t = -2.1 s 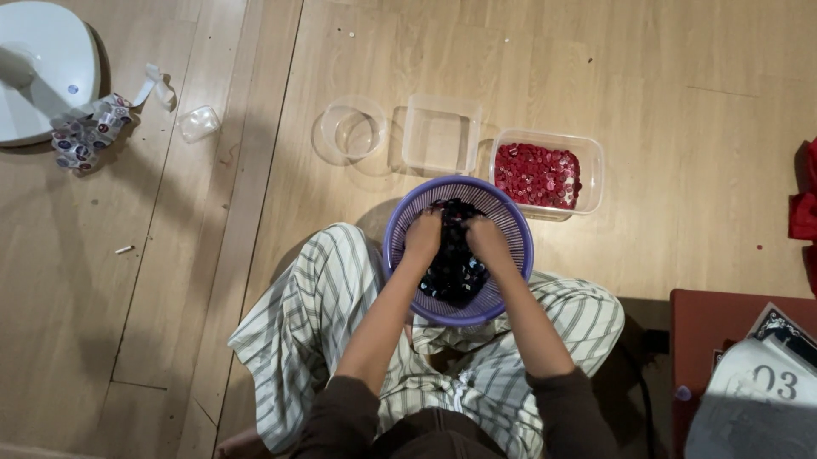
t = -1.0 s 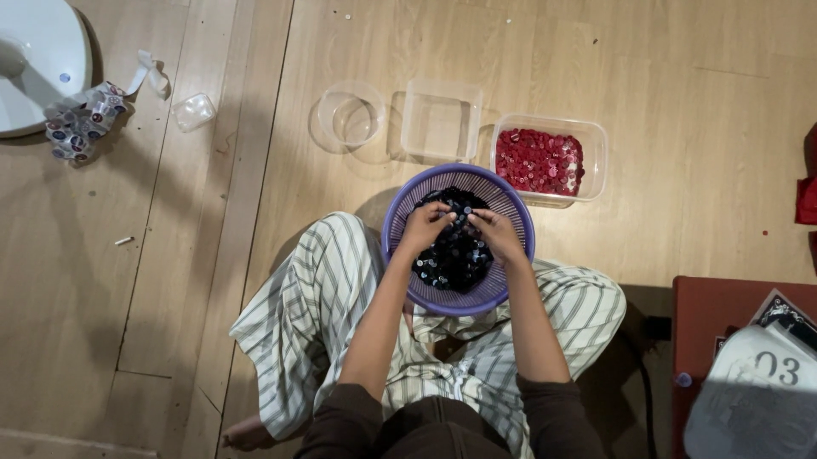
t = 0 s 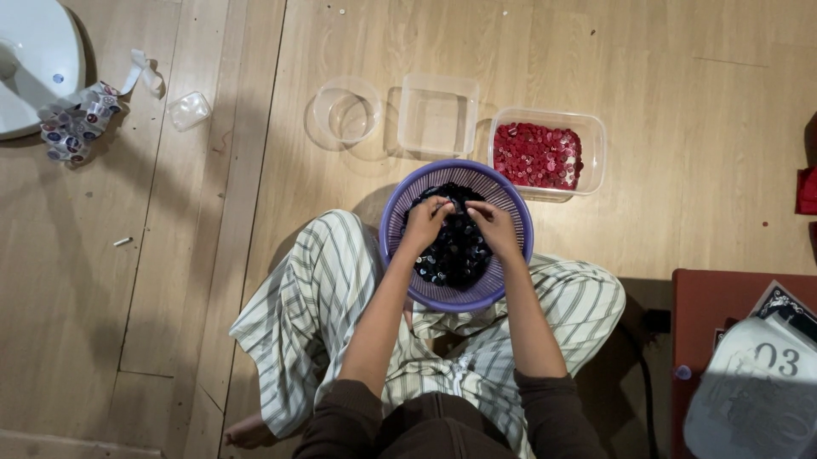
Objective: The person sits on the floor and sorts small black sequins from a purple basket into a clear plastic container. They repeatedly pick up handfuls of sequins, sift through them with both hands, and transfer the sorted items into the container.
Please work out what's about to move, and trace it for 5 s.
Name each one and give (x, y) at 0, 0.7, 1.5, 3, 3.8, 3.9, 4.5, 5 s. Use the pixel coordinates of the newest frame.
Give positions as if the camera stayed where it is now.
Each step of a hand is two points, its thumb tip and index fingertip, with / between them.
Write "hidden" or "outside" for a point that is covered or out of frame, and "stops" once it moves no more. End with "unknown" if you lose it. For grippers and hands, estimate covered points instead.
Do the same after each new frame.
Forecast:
black sequins: (453, 242) (450, 248) (445, 242) (449, 224) (453, 230) (453, 231) (451, 238) (450, 237)
left hand: (453, 203)/(453, 203) (442, 198)/(441, 197) (485, 177)/(481, 176) (438, 287)/(434, 239) (440, 194)/(437, 184) (435, 195)/(438, 185) (441, 212)/(443, 202) (435, 205)/(438, 204)
right hand: (467, 209)/(465, 200) (445, 217)/(446, 219) (430, 221)/(434, 217) (438, 282)/(453, 261) (484, 204)/(490, 198) (476, 200)/(484, 193) (464, 208)/(458, 200) (457, 208)/(453, 203)

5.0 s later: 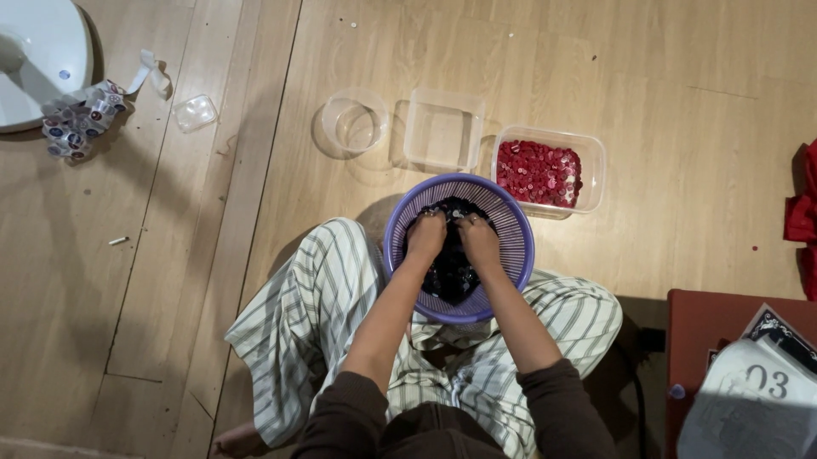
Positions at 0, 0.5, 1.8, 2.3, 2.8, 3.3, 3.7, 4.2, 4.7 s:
left hand: (439, 223)/(441, 222) (450, 221)/(451, 216) (478, 261)/(481, 262) (442, 251)/(441, 254) (453, 227)/(450, 219) (487, 212)/(489, 200) (431, 250)/(429, 249) (446, 223)/(449, 224) (455, 238)/(457, 224)
right hand: (461, 227)/(456, 221) (457, 221)/(458, 216) (497, 209)/(501, 201) (473, 263)/(468, 250) (465, 247)/(465, 227) (456, 252)/(454, 243) (425, 292)/(421, 281) (458, 239)/(456, 227) (456, 245)/(464, 214)

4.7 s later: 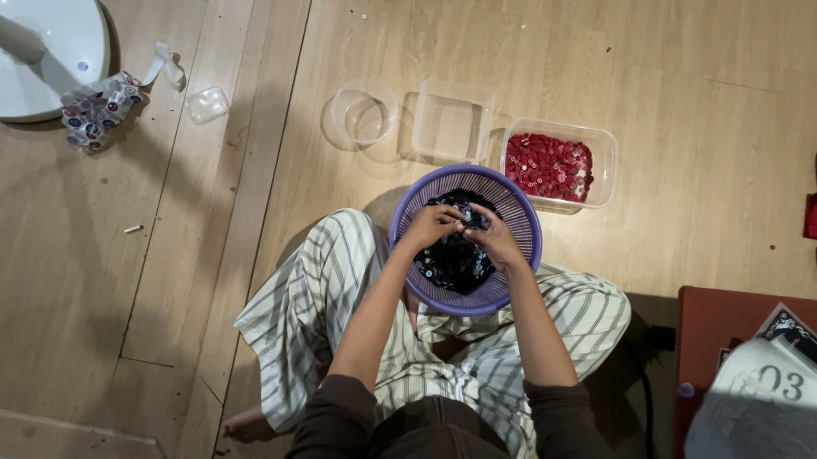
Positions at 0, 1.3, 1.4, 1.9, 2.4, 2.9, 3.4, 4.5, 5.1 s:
left hand: (462, 227)/(465, 213) (449, 230)/(455, 231) (449, 230)/(456, 230) (457, 240)/(461, 233) (452, 232)/(454, 230) (528, 182)/(534, 165) (446, 218)/(453, 203) (459, 227)/(449, 202) (440, 225)/(446, 212)
right hand: (463, 234)/(472, 203) (468, 229)/(466, 223) (471, 228)/(468, 223) (498, 216)/(499, 208) (498, 208)/(496, 204) (430, 293)/(431, 268) (478, 243)/(477, 228) (467, 225)/(469, 217) (491, 221)/(491, 204)

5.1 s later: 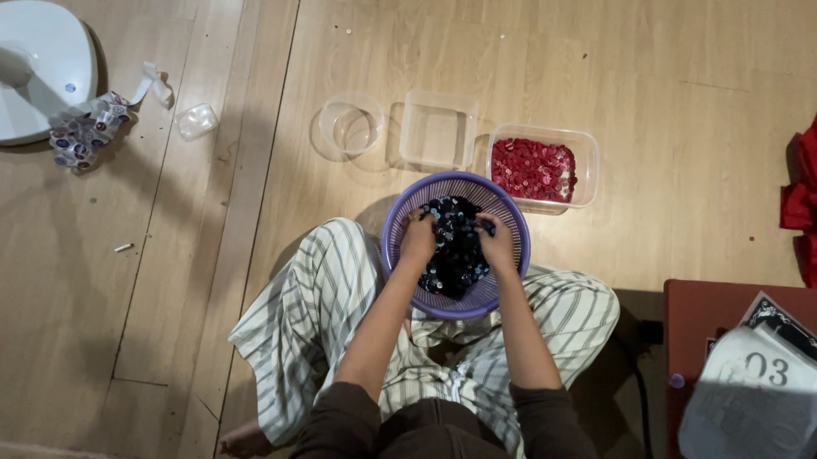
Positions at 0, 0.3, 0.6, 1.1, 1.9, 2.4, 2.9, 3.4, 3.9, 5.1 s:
black sequins: (453, 247) (451, 247) (449, 238) (447, 240) (451, 248) (452, 249) (449, 250) (448, 250) (437, 247) (440, 234)
left hand: (429, 234)/(434, 221) (445, 244)/(456, 229) (441, 267)/(442, 244) (442, 279)/(442, 256) (435, 224)/(439, 220) (436, 227)/(438, 232) (453, 218)/(453, 212) (450, 222)/(443, 210) (519, 180)/(516, 166) (431, 298)/(429, 288)
right hand: (479, 227)/(478, 211) (472, 237)/(469, 223) (450, 290)/(449, 268) (446, 283)/(447, 259) (471, 229)/(471, 223) (464, 231)/(463, 226) (467, 224)/(465, 216) (472, 224)/(469, 217) (468, 228)/(464, 225) (438, 299)/(436, 290)

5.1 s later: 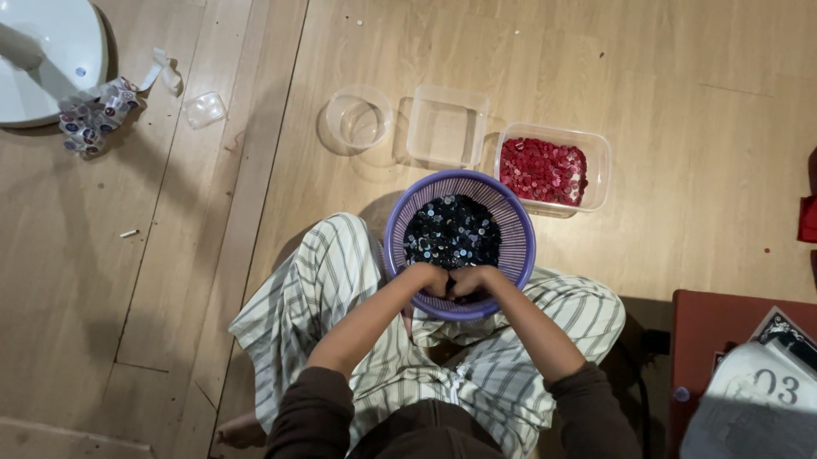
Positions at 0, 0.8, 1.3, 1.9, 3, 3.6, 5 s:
black sequins: (452, 236) (457, 247) stops
left hand: (440, 300)/(438, 289) (436, 216)/(437, 207) (446, 228)/(451, 227) (450, 226)/(450, 225) (466, 211)/(469, 206) (470, 214)/(468, 210) (458, 210)/(460, 203)
right hand: (447, 301)/(445, 292) (482, 226)/(485, 212) (477, 228)/(475, 219) (473, 224)/(473, 220) (483, 221)/(480, 212) (518, 206)/(522, 207) (483, 242)/(480, 241)

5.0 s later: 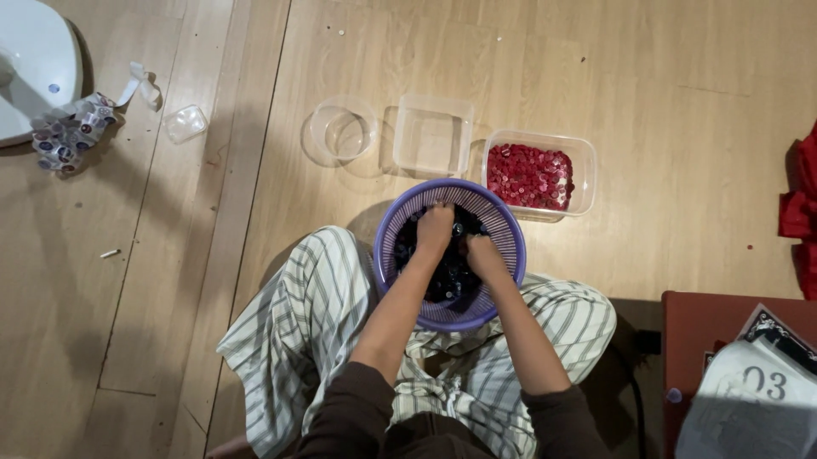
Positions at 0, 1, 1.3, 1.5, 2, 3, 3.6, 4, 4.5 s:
black sequins: (447, 259) (443, 255) (443, 248) (442, 245) (439, 249) (447, 253) (447, 253) (443, 252) (440, 239)
left hand: (446, 216)/(447, 209) (433, 210)/(431, 212) (410, 229)/(413, 232) (408, 232)/(411, 234) (404, 235)/(409, 235) (441, 222)/(443, 214) (484, 194)/(485, 185) (431, 246)/(428, 215) (425, 299)/(423, 254)
right hand: (472, 247)/(468, 246) (462, 243)/(462, 238) (453, 262)/(450, 257) (449, 260)/(445, 260) (447, 248)/(443, 240) (478, 220)/(485, 207) (515, 199)/(520, 192) (458, 226)/(455, 216) (431, 298)/(442, 288)

